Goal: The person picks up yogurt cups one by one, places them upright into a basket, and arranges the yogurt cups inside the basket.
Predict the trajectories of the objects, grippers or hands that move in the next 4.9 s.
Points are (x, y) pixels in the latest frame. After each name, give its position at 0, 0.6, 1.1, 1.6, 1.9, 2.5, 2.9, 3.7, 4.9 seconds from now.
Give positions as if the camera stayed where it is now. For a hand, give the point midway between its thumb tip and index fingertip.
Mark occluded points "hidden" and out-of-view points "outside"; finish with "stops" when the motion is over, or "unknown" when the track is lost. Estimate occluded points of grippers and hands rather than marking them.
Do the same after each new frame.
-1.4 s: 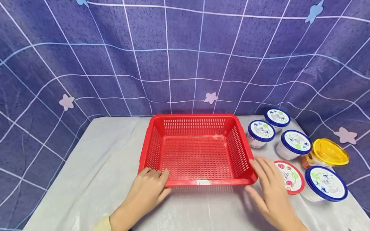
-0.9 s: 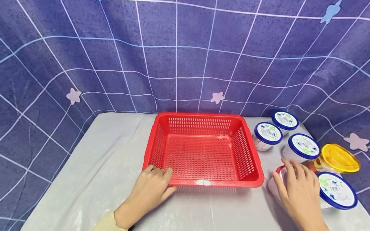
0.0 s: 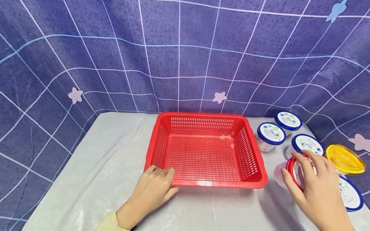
yogurt cup with red lid: (291, 175) (279, 146) (250, 136) (244, 134) (239, 134) (231, 136) stops
right hand: (282, 161) (272, 140) (241, 129) (232, 130) (228, 131) (221, 136) (215, 136) (218, 143) (240, 154)

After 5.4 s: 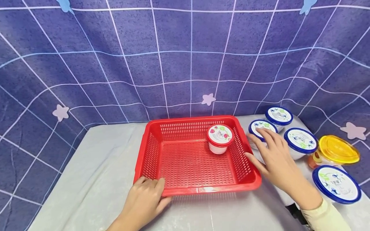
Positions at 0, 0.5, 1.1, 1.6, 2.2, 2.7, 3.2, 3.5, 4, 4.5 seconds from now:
yogurt cup with blue lid: (334, 185) (334, 185) (334, 185) (334, 185) (334, 185) (315, 186) (314, 188) (312, 192) (304, 191) (295, 189)
right hand: (244, 146) (265, 137) (287, 151) (307, 162) (312, 167) (316, 171) (314, 173) (317, 172) (316, 171) (312, 171)

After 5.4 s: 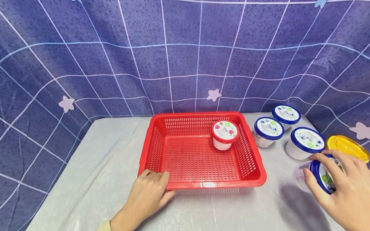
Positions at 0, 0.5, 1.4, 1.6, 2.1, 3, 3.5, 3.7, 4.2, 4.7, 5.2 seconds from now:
yogurt cup with blue lid: (317, 175) (301, 166) (259, 149) (252, 151) (239, 157) (232, 161) (228, 164) (228, 164) (228, 164) stops
right hand: (305, 165) (291, 158) (247, 142) (239, 146) (224, 155) (215, 162) (214, 164) (214, 163) (215, 162) (224, 155) (238, 143)

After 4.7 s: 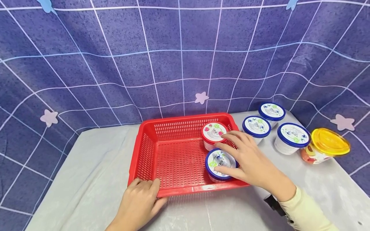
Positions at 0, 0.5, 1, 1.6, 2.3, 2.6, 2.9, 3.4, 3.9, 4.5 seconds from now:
fruit cup with yellow lid: (324, 146) (324, 146) (324, 146) (324, 146) (324, 146) (324, 146) (324, 146) (328, 151) (335, 147) (337, 140)
right hand: (212, 158) (225, 144) (244, 131) (272, 119) (296, 118) (307, 119) (314, 126) (315, 131) (323, 126) (324, 121)

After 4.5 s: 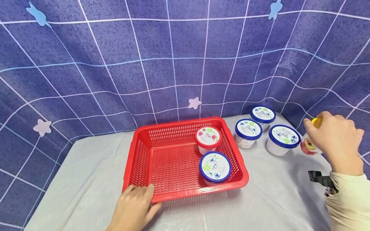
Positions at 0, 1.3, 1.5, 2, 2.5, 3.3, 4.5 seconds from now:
fruit cup with yellow lid: (313, 138) (272, 139) (269, 141) (255, 142) (243, 147) (203, 159) (170, 137)
right hand: (310, 121) (271, 123) (266, 124) (256, 129) (246, 133) (213, 148) (160, 133)

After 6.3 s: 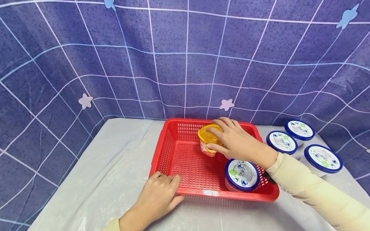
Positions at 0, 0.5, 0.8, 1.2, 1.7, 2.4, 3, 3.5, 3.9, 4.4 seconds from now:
yogurt cup with blue lid: (321, 160) (321, 160) (321, 160) (321, 160) (321, 160) (321, 160) (317, 159) (317, 159) (322, 156) (328, 148)
right hand: (204, 139) (214, 141) (220, 145) (233, 145) (257, 138) (305, 132) (308, 142) (304, 146) (312, 142) (316, 138)

